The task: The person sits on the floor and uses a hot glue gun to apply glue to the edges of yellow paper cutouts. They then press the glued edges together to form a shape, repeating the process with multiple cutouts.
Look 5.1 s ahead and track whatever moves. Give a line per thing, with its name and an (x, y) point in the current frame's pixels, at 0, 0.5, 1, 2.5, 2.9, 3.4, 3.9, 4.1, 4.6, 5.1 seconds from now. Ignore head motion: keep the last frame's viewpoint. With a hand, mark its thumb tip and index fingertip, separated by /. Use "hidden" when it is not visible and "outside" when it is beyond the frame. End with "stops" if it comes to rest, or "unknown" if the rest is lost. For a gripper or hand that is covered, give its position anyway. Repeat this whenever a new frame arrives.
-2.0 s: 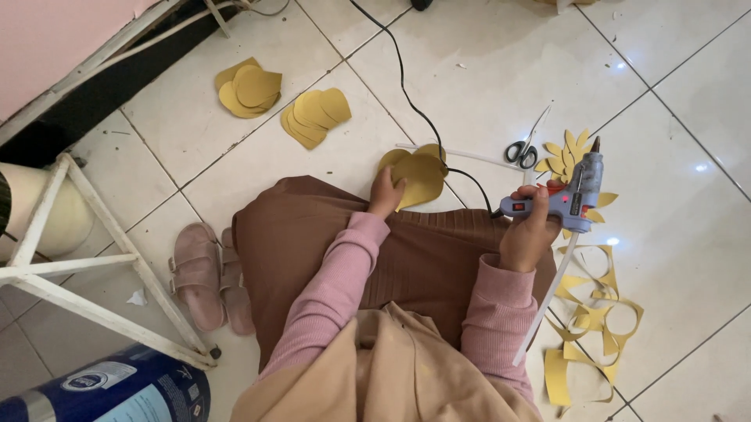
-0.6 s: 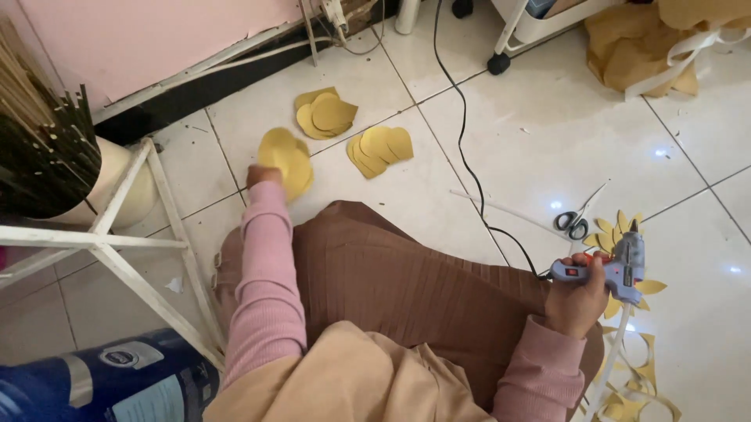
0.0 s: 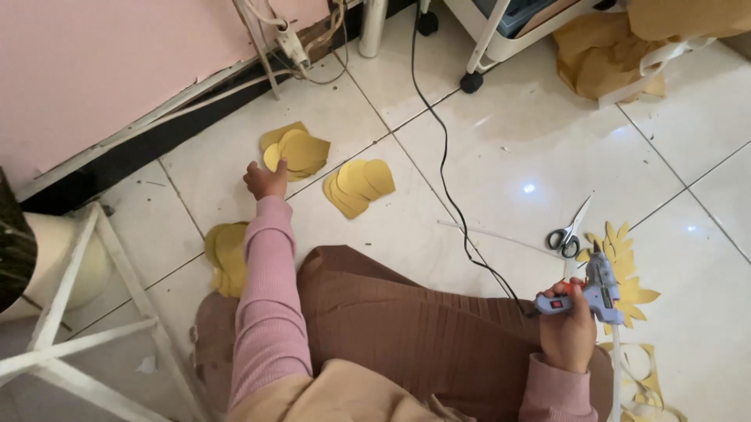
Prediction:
blue hot glue gun: (600, 290) (585, 277) (591, 280) (584, 296) (576, 301) (558, 304) (554, 290) (552, 289) (504, 273) (468, 278)
stack of large flat yellow cutouts: (296, 151) (296, 147) (287, 144) (429, 361) stops
yellow paper petal: hidden hidden hidden hidden (455, 343) (489, 333) (476, 296) (470, 274) (414, 215) (420, 219)
left hand: (280, 158)/(253, 164) (291, 146)/(265, 155) (280, 144)/(257, 151) (439, 337)/(435, 331) (457, 313)/(459, 304) (496, 315)/(485, 279) (468, 306)/(463, 305) (459, 281)/(458, 277) (408, 227)/(409, 229) (412, 231)/(413, 243)
right hand: (575, 285)/(576, 284) (565, 282)/(561, 276) (572, 285)/(567, 279) (561, 289)/(558, 287) (548, 301)/(547, 296) (519, 319)/(529, 297) (511, 298)/(525, 286) (512, 291)/(520, 280) (484, 279)/(482, 275) (459, 289)/(471, 292)

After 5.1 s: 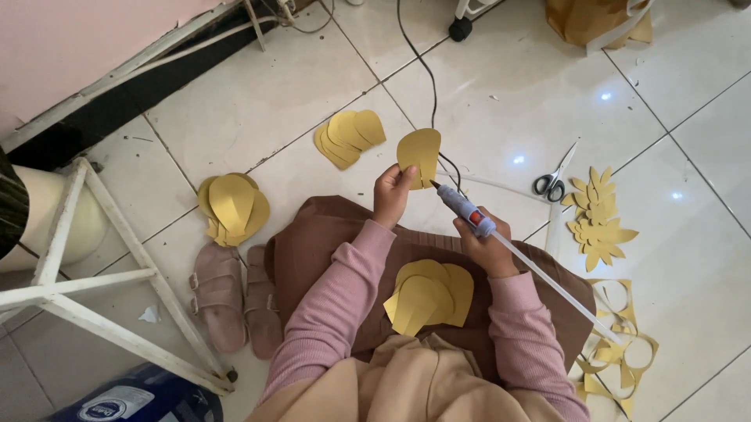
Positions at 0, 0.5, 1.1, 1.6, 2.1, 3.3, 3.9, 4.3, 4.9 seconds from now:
blue hot glue gun: (466, 211) (467, 211) (466, 211) (508, 191) (511, 192) (502, 191) (513, 192) (514, 189) (558, 192)
yellow paper petal: (419, 156) (422, 159) (420, 159) (458, 188) (467, 188) (456, 196) (460, 196) (464, 197) (428, 186)
left hand: (411, 169)/(413, 180) (415, 171)/(415, 183) (412, 169)/(413, 182) (445, 197)/(442, 206) (448, 202)/(443, 201) (454, 210)/(449, 212) (451, 210)/(444, 216) (450, 209)/(440, 216) (412, 190)/(390, 186)
right hand: (457, 221)/(469, 225) (456, 219)/(469, 226) (458, 220)/(471, 227) (468, 204)/(480, 196) (468, 207)/(472, 209) (465, 210)/(482, 197) (470, 206)/(491, 193) (477, 200)/(497, 190) (520, 193)/(534, 189)

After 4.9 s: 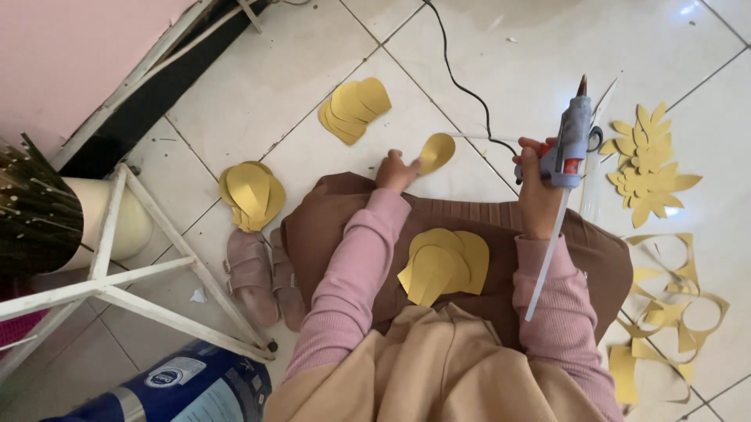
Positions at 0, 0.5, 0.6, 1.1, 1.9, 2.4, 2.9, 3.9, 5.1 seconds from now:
blue hot glue gun: (571, 143) (602, 134) (602, 130) (602, 124) (603, 139) (605, 143) (492, 180) (470, 187) (489, 159)
yellow paper petal: (429, 274) (429, 274) (429, 274) (429, 274) (430, 273) (437, 287) (403, 145) (406, 148) (441, 170)
left hand: (422, 158)/(401, 156) (352, 128)/(326, 128) (355, 129)/(331, 127) (368, 131)/(338, 116) (427, 284)/(405, 266) (436, 285)/(425, 278) (402, 150)/(399, 149) (406, 151)/(405, 149) (440, 170)/(439, 174)
right hand: (526, 149)/(544, 143) (555, 135)/(571, 130) (555, 133)/(570, 129) (557, 130)/(570, 129) (557, 138)/(569, 135) (560, 148)/(572, 145) (479, 196)/(490, 187) (462, 199)/(482, 203) (458, 191)/(472, 174)

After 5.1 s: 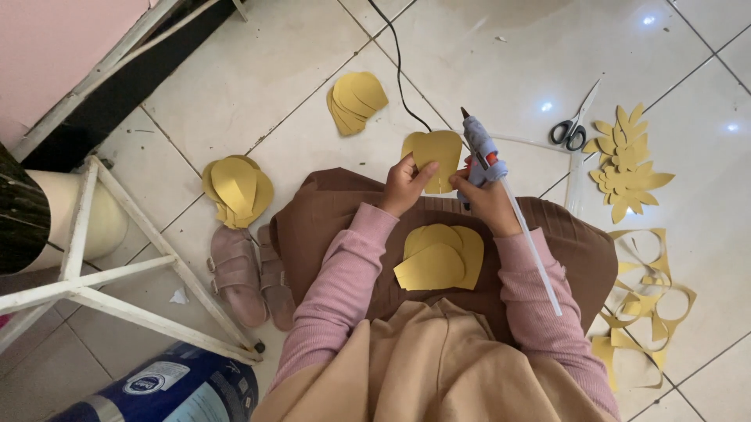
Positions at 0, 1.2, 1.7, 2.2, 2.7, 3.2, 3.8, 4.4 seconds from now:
blue hot glue gun: (482, 149) (487, 150) (530, 140) (542, 139) (544, 139) (543, 138) (512, 145) (492, 150)
yellow paper petal: (438, 158) (434, 162) (422, 150) (406, 138) (430, 163) (447, 154) stops
yellow paper petal: hidden hidden hidden hidden (468, 253) (469, 253) (437, 173) (438, 170)
left hand: (435, 159)/(433, 163) (452, 174)/(443, 187) (436, 166)/(434, 177) (421, 155)/(417, 166) (425, 183)/(405, 195) (455, 236)/(457, 219) (417, 157)/(418, 157) (440, 177)/(441, 175)
right hand: (452, 180)/(465, 165) (453, 178)/(466, 163) (489, 157)/(504, 149) (501, 155)/(515, 147) (506, 155)/(520, 147) (503, 154)/(517, 147) (482, 167)/(494, 159) (464, 171)/(472, 162)

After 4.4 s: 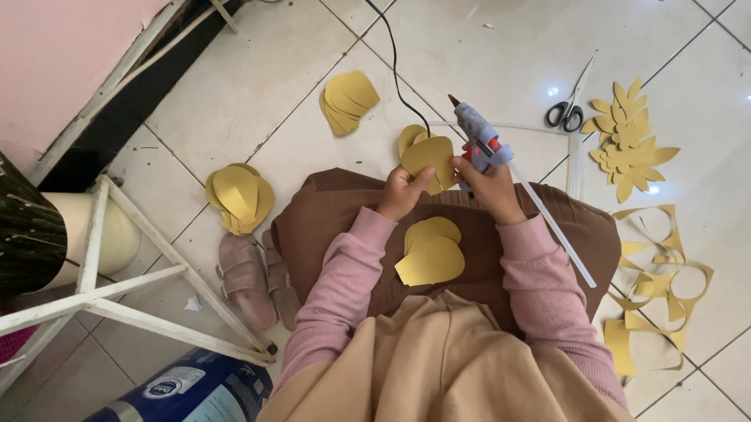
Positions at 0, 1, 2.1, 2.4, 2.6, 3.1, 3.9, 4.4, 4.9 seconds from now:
blue hot glue gun: (480, 137) (448, 167) (466, 141) (471, 140) (478, 137) (472, 139) (458, 145) (458, 146) (521, 117)
yellow paper petal: (429, 162) (386, 136) (424, 158) (429, 154) (433, 153) (426, 157) (422, 157) (417, 154) (417, 165)
left hand: (431, 169)/(432, 167) (389, 144)/(390, 145) (427, 164)/(425, 164) (428, 165)/(427, 159) (433, 168)/(432, 159) (435, 171)/(433, 163) (432, 169)/(432, 169) (427, 167)/(427, 165) (435, 204)/(429, 193)
right hand: (454, 160)/(461, 151) (437, 176)/(457, 180) (437, 175)/(453, 157) (448, 171)/(458, 154) (450, 166)/(462, 151) (444, 172)/(455, 159) (414, 167)/(430, 159) (436, 174)/(457, 155) (489, 140)/(495, 140)

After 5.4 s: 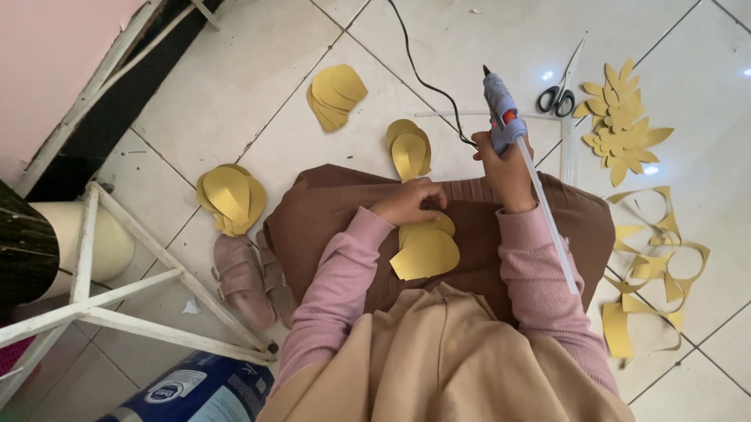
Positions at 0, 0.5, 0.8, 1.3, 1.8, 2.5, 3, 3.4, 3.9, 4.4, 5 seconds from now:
blue hot glue gun: (502, 113) (502, 112) (491, 118) (471, 123) (442, 147) (435, 160) (439, 157) (461, 131) (465, 131) (461, 134) (454, 137)
yellow paper petal: (439, 224) (435, 216) (420, 171) (423, 154) (373, 124) (374, 125) (377, 126) (403, 137) (424, 141) (424, 148) (412, 147)
left hand: (439, 219)/(441, 205) (433, 203)/(435, 202) (403, 154)/(410, 157) (412, 149)/(416, 155) (374, 138)/(378, 141) (375, 137)/(379, 137) (376, 136)/(379, 134) (401, 146)/(403, 151) (422, 156)/(414, 165) (429, 165)/(426, 149) (430, 153)/(426, 171)
right hand: (476, 133)/(483, 132) (479, 136)/(489, 127) (466, 143)/(477, 132) (445, 156)/(454, 140) (432, 164)/(442, 154) (427, 172)/(446, 170) (432, 166)/(452, 169) (430, 160)/(451, 143) (443, 158)/(455, 140) (435, 163)/(441, 156) (427, 171)/(439, 153)

